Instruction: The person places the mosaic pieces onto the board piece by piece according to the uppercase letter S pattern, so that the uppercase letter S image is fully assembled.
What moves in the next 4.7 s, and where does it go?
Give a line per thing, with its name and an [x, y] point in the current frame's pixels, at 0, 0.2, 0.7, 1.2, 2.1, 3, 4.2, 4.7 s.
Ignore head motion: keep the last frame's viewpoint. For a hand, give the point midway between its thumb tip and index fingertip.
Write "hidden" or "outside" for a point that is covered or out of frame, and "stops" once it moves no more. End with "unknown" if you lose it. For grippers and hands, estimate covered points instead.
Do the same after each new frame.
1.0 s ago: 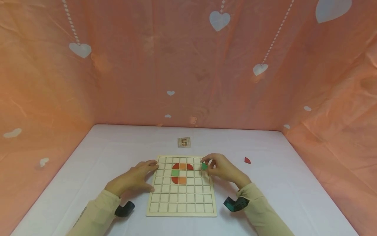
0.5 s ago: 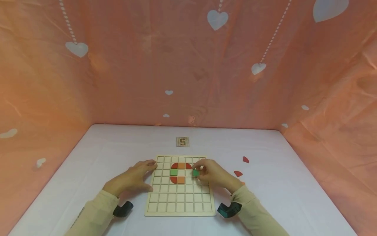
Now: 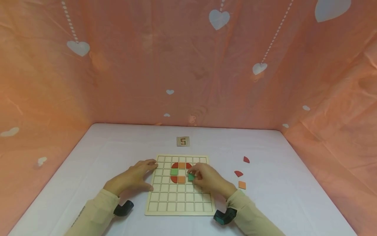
right hand: [189, 177] [187, 179] [185, 180] [185, 179] [185, 181] [188, 176] [215, 156] [224, 152]

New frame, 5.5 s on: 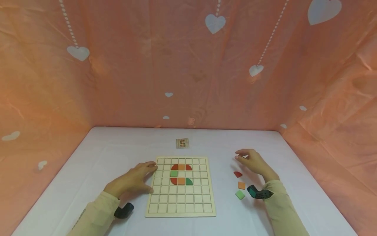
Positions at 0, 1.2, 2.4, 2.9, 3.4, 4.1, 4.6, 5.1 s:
light green square tile: [240, 195] [240, 195] [238, 195] [229, 188] [216, 183] [199, 183] [193, 185] [192, 187]
right hand: [233, 157] [236, 179] [235, 195] [227, 188] [215, 184] [197, 184] [191, 186] [190, 188]

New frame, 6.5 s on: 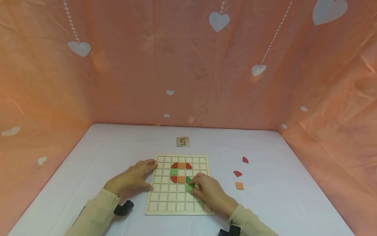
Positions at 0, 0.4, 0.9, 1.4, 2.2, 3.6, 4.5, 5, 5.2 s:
right hand: [187, 189] [187, 188] [188, 187] [186, 189] [199, 175] [237, 154] [242, 159] stops

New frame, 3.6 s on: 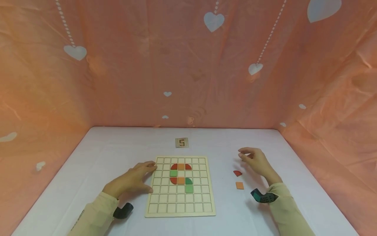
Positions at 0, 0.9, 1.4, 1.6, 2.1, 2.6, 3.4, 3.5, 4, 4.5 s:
red quarter-circle tile: hidden [244, 159] [245, 160] [245, 161] [240, 159] [235, 160] [226, 161] [225, 162] [217, 166] [211, 169]
right hand: [236, 154] [242, 159] [242, 161] [243, 160] [238, 158] [233, 158] [224, 160] [223, 161] [216, 165] [211, 168]

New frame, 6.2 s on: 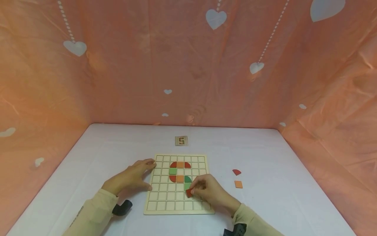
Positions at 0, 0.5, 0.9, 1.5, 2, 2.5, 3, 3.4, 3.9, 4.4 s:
right hand: [188, 192] [187, 197] [186, 196] [185, 196] [185, 196] [184, 195] [191, 185] [203, 173] [217, 165] [220, 163]

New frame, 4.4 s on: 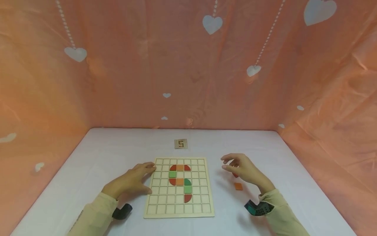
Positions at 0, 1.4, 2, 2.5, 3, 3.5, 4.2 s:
orange square tile: [238, 186] [239, 186] [234, 185] [223, 180] [214, 179] [203, 181] [193, 187]
right hand: [220, 165] [237, 190] [232, 187] [222, 181] [212, 181] [202, 182] [191, 189]

